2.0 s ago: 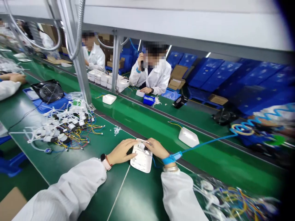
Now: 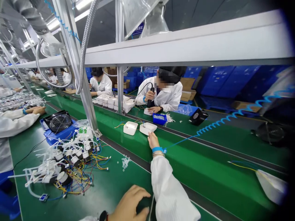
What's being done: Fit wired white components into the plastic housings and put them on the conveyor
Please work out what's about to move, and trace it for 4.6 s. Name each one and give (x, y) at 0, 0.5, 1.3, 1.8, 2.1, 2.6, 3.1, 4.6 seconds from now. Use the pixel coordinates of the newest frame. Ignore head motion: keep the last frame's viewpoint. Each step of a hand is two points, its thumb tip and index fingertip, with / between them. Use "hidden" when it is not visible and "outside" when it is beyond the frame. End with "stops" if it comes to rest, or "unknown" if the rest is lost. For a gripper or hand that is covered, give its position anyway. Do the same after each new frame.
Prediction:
white plastic housing: (148, 128) (152, 130) (158, 135) hidden hidden hidden hidden hidden
wired white pump with tubes: hidden hidden hidden hidden hidden (46, 184) outside outside
left hand: (146, 212)/(152, 199) (147, 215)/(152, 201) (146, 216)/(151, 214) (68, 189)/(72, 184) (35, 179)/(38, 173) (53, 166)/(54, 164) (30, 218)/(51, 201) (174, 219)/(176, 217)
right hand: (147, 131)/(147, 129) (150, 135)/(152, 131) (133, 164)/(131, 160) (128, 165)/(128, 167) (127, 165)/(127, 167) (126, 166)/(126, 168) (128, 167)/(128, 169) (199, 219)/(194, 213)

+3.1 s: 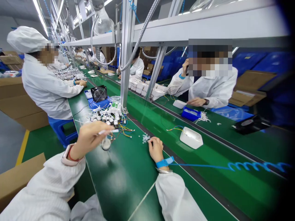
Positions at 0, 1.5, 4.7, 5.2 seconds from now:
wired white pump with tubes: (106, 142) (176, 205) (193, 217) (190, 214)
left hand: (108, 131)/(114, 130) (183, 186)/(185, 187) unknown
right hand: (150, 141)/(149, 143) (209, 194)/(205, 191) (208, 200)/(194, 192) (205, 197)/(194, 191)

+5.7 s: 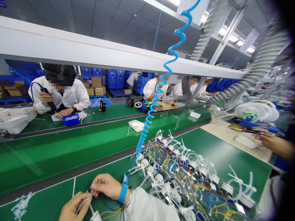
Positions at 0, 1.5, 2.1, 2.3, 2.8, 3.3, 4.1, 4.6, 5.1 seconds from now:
left hand: (91, 200)/(92, 196) (89, 198)/(89, 192) (90, 198)/(90, 194) (90, 199)/(91, 194) (89, 199)/(90, 195) (88, 201)/(87, 197) (86, 198)/(84, 195) stops
right hand: (92, 187)/(92, 188) (91, 186)/(92, 189) (91, 187)/(92, 189) (91, 187)/(92, 189) (91, 187)/(92, 189) (91, 186)/(92, 188) (96, 174)/(98, 183) (94, 178)/(99, 178) (97, 174)/(101, 176)

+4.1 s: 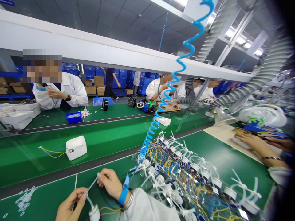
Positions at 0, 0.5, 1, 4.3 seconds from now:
right hand: (98, 172)/(100, 180) (96, 175)/(101, 176) (99, 171)/(102, 174) (95, 176)/(98, 178)

